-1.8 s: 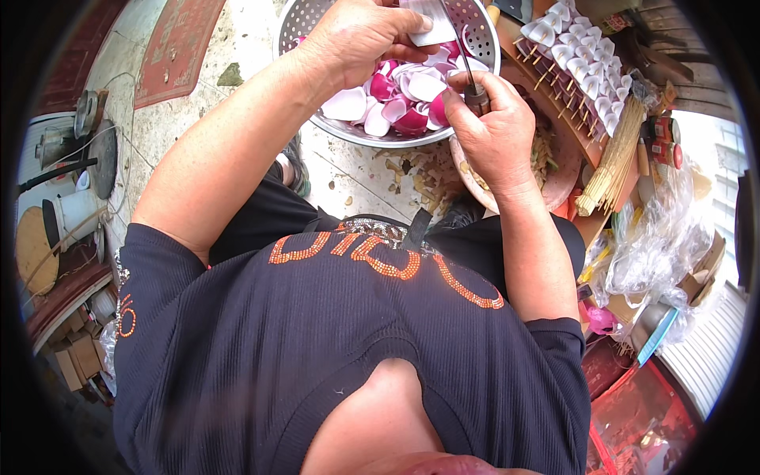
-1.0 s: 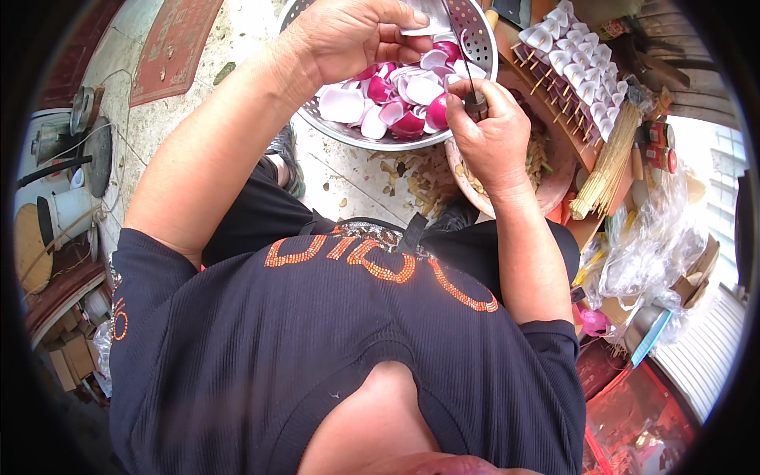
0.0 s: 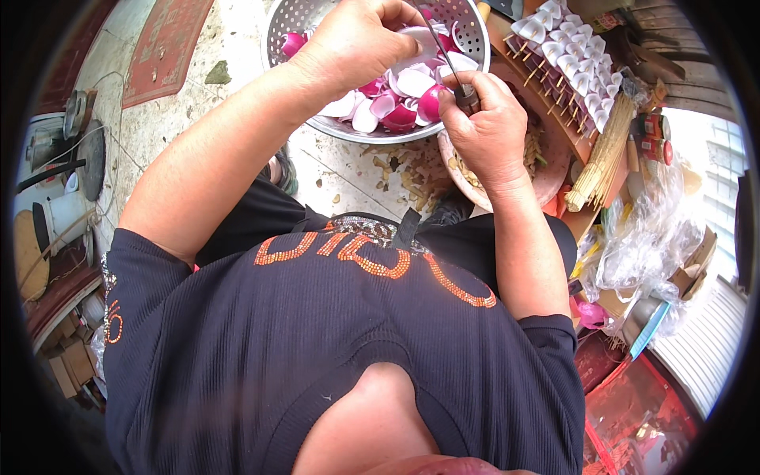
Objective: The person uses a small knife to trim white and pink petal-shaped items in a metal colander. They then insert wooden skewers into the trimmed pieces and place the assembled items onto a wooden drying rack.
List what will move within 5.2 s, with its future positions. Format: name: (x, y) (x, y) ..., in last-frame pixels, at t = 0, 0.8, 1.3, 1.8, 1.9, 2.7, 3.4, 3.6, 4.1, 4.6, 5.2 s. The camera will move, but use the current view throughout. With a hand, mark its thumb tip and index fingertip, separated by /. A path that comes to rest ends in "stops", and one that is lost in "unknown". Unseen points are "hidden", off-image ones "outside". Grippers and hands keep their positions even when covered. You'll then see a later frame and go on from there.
small knife with wooden handle: (451, 68) (452, 71) (449, 73) (515, 65) (558, 63) (504, 79) (439, 74) (438, 75) (484, 68) (462, 67) (465, 79)
squarish red onion petal: (417, 45) (416, 49) (409, 28) (394, 33) (398, 45) hidden hidden hidden hidden hidden hidden
large red onion petal: hidden hidden hidden hidden hidden (352, 56) (410, 25) (413, 27) (423, 52) (443, 93) (442, 92)
left hand: (423, 44)/(421, 31) (419, 49)/(413, 39) (421, 27)/(405, 21) (389, 30)/(386, 25) (395, 43)/(395, 38) (336, 45)/(352, 29) (393, 29)/(387, 21) (396, 29)/(389, 22) (413, 56)/(413, 40) (448, 106)/(439, 88) (444, 119)/(439, 85)
right hand: (447, 95)/(453, 82) (448, 95)/(456, 83) (436, 106)/(438, 96) (483, 84)/(492, 76) (507, 83)/(515, 76) (486, 106)/(491, 101) (439, 113)/(445, 99) (438, 113)/(445, 101) (454, 90)/(461, 82) (456, 88)/(466, 80) (457, 103)/(462, 85)

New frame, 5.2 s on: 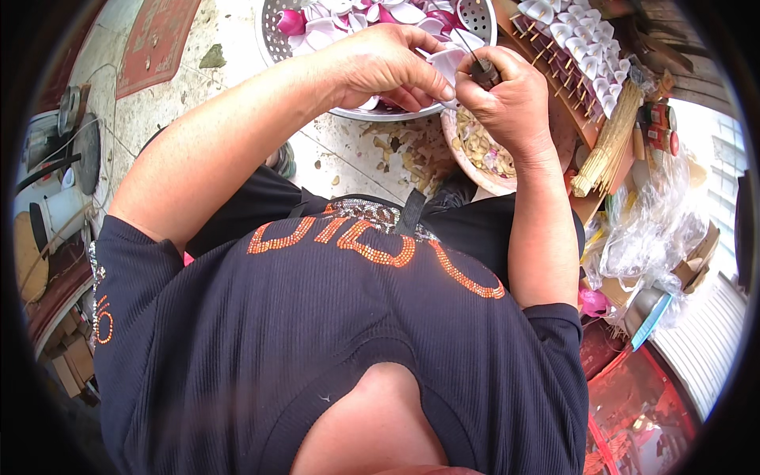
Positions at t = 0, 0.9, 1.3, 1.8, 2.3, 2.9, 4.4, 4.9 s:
small knife with wooden handle: (473, 55) (465, 58) (492, 66) (526, 71) (513, 70) (570, 68) (440, 59) (424, 41)
large red onion petal: (448, 68) (445, 71) (449, 83) (451, 94) (437, 93) (417, 67) (417, 15) (425, 65)
thin translucent onion membrane: hidden hidden hidden (476, 98) (468, 94) (509, 88) hidden hidden
left hand: (451, 95)/(444, 61) (441, 102)/(441, 61) (430, 103)/(453, 67) (434, 108)/(452, 70) (433, 87)/(447, 74) (403, 66)/(417, 50) (398, 15)/(394, 13) (431, 61)/(427, 54)
right hand: (464, 79)/(469, 61) (458, 84)/(458, 68) (471, 100)/(467, 93) (497, 103)/(491, 99) (488, 97)/(477, 92) (536, 84)/(525, 73) (433, 91)/(438, 76) (425, 93)/(435, 84)

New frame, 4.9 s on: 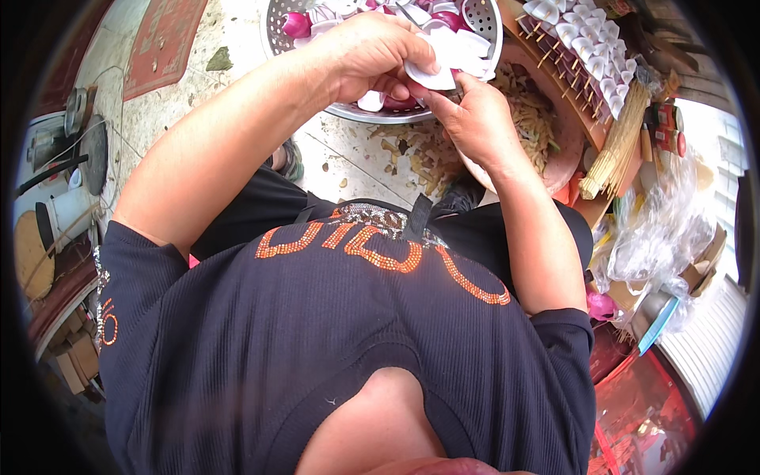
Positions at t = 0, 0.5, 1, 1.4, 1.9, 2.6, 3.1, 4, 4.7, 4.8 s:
small knife with wooden handle: (430, 43) (443, 59) (454, 54) (452, 56) (452, 57) (452, 56) (491, 70) (554, 126) (504, 79) (495, 72)
large red onion petal: (431, 67) (404, 20) (397, 14) (405, 12) (406, 12) (427, 23) (443, 34) (445, 45) hidden hidden
left hand: (436, 62)/(433, 55) (402, 23)/(401, 11) (383, 10)/outside (393, 9)/(393, 2) (403, 7)/(414, 8) (404, 19)/(412, 29) (447, 30)/(449, 33) (452, 39)/(473, 49) (411, 115)/(419, 110) (410, 145)/(416, 140)
right hand: (432, 95)/(441, 86) (427, 92)/(436, 77) (433, 86)/(441, 72) (431, 88)/(439, 72) (442, 81)/(452, 65) (456, 86)/(467, 60) (491, 97)/(504, 75) (532, 128)/(529, 131) (495, 111)/(501, 88) (494, 110)/(502, 85)

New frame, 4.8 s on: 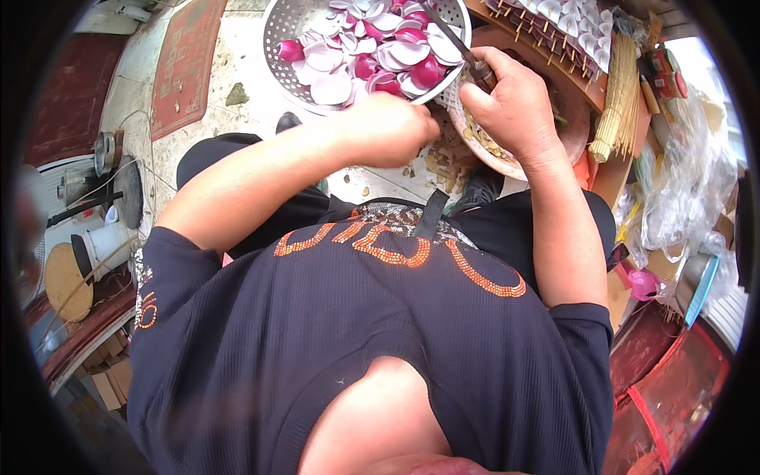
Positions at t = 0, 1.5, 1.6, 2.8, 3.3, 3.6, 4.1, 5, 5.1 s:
small knife with wooden handle: (461, 47) (368, 162) (371, 160) (427, 76) (402, 54) (401, 52) (408, 52) stops
left hand: (405, 133)/(412, 129) (410, 188)/(411, 185) (411, 188)/(412, 184) (322, 70)/(323, 64) (348, 18)/(350, 15) (350, 14)/(351, 12) (357, 16)/(356, 13) (369, 26)/(363, 16) (368, 26)/(363, 15)
right hand: (469, 81)/(472, 59) (417, 167)/(412, 159) (422, 166)/(419, 159) (436, 105)/(434, 81) (413, 88)/(414, 69) (410, 90)/(412, 71) stops

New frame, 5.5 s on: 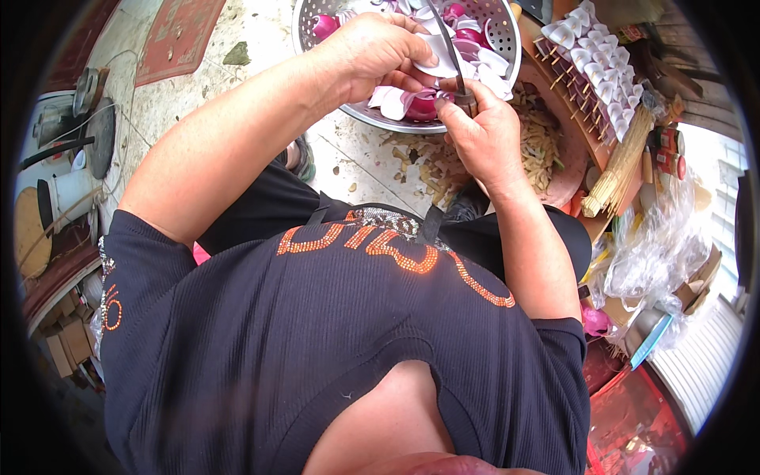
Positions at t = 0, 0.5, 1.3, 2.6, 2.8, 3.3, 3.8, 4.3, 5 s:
small knife with wooden handle: (457, 70) (444, 37) (458, 49) (468, 49) (459, 55) (443, 53) (436, 45) (457, 20) (496, 42)
cupped red onion petal: (436, 55) (404, 87) hidden hidden hidden hidden hidden hidden hidden
oval red onion petal: hidden hidden hidden outside outside (417, 4) (418, 11) (407, 30) hidden
left hand: (438, 57)/(434, 43) (406, 84)/(408, 72) (329, 25)/(337, 18) outside outside (408, 4)/(407, 5) (413, 14)/(411, 14) (405, 33)/(408, 26) (364, 45)/(376, 22)
right hand: (442, 105)/(444, 91) (435, 71)/(441, 45) (450, 82)/(453, 54) (452, 85)/(455, 63) (448, 90)/(451, 67) (448, 88)/(452, 66) (439, 76)/(444, 58) (444, 46)/(449, 28) (478, 68)/(485, 48)

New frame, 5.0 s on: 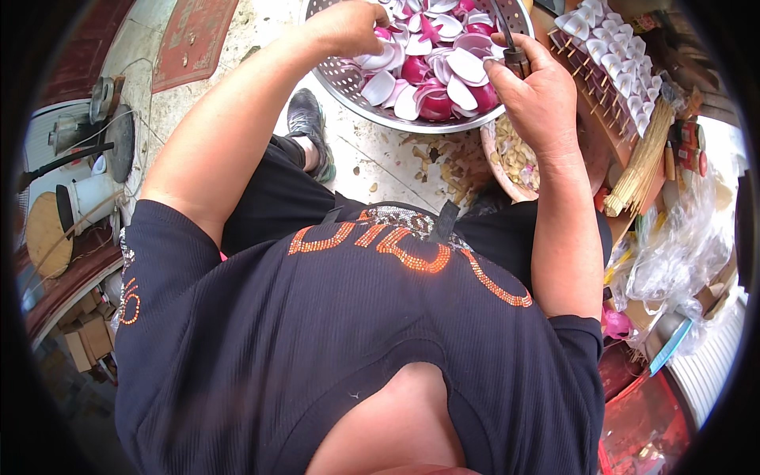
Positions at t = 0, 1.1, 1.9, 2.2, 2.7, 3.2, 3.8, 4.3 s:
small knife with wooden handle: (507, 36) (490, 43) (495, 47) (490, 44) (503, 51) (504, 63) (449, 49) (422, 23)
left hand: (375, 45)/(386, 21) outside (367, 17)/(380, 6) (379, 62)/(404, 56) (419, 28)/(441, 15) (385, 24)/(389, 17) outside outside
right hand: (491, 64)/(497, 42) (485, 75)/(487, 48) (487, 79)/(489, 52) (485, 76)/(487, 50) (497, 86)/(499, 62) (501, 95)/(507, 70) (438, 74)/(452, 43) (398, 26)/(431, 12)

